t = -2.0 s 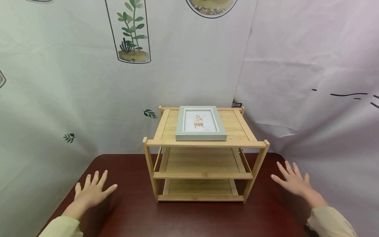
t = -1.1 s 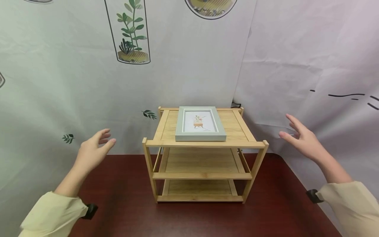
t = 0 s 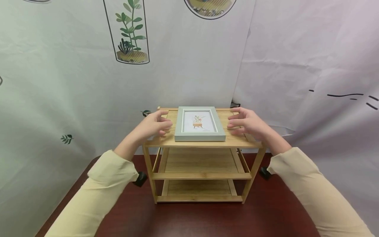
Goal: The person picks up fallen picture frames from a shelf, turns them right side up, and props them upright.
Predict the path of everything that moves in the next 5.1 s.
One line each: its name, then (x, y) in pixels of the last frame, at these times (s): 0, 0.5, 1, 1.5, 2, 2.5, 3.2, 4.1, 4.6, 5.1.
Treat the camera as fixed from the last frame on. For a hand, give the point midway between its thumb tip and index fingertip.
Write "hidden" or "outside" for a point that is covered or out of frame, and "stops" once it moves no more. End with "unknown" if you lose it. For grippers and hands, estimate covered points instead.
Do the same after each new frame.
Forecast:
pale green picture frame: (199, 123) (199, 123) (199, 123) (199, 121) (201, 109) (202, 104) (205, 102) stops
left hand: (166, 117) (173, 121) (176, 123) (176, 122) (177, 115) (178, 112) (177, 112) (183, 116) stops
right hand: (229, 115) (221, 116) (217, 120) (218, 117) (222, 109) (225, 107) (225, 108) (223, 105) (227, 99) (209, 58)

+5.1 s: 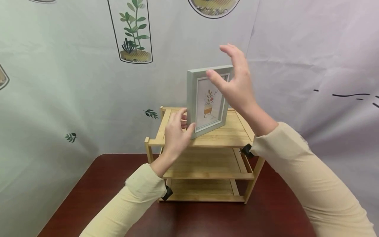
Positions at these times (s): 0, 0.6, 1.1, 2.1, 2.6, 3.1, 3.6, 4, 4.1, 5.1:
pale green picture frame: (210, 101) (209, 101) (209, 102) (208, 101) (206, 101) (201, 101) (198, 101) stops
left hand: (189, 116) (189, 116) (188, 116) (187, 119) (182, 116) (175, 111) (171, 111) (169, 113) (169, 113) (167, 107)
right hand: (212, 57) (180, 69) (182, 73) (183, 72) (180, 72) (173, 73) (167, 76) (163, 78) (163, 78) (195, 78)

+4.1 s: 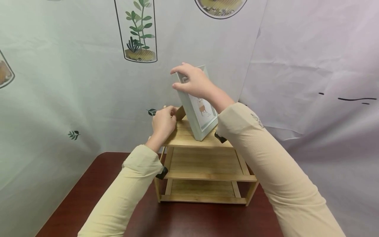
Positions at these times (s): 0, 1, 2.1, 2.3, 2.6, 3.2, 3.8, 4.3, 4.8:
left hand: (173, 113) (171, 107) (187, 110) (186, 110) (185, 108) (181, 105) (179, 104) stops
right hand: (168, 77) (201, 79) (212, 104) (213, 105) (219, 109) (224, 113) (223, 119) stops

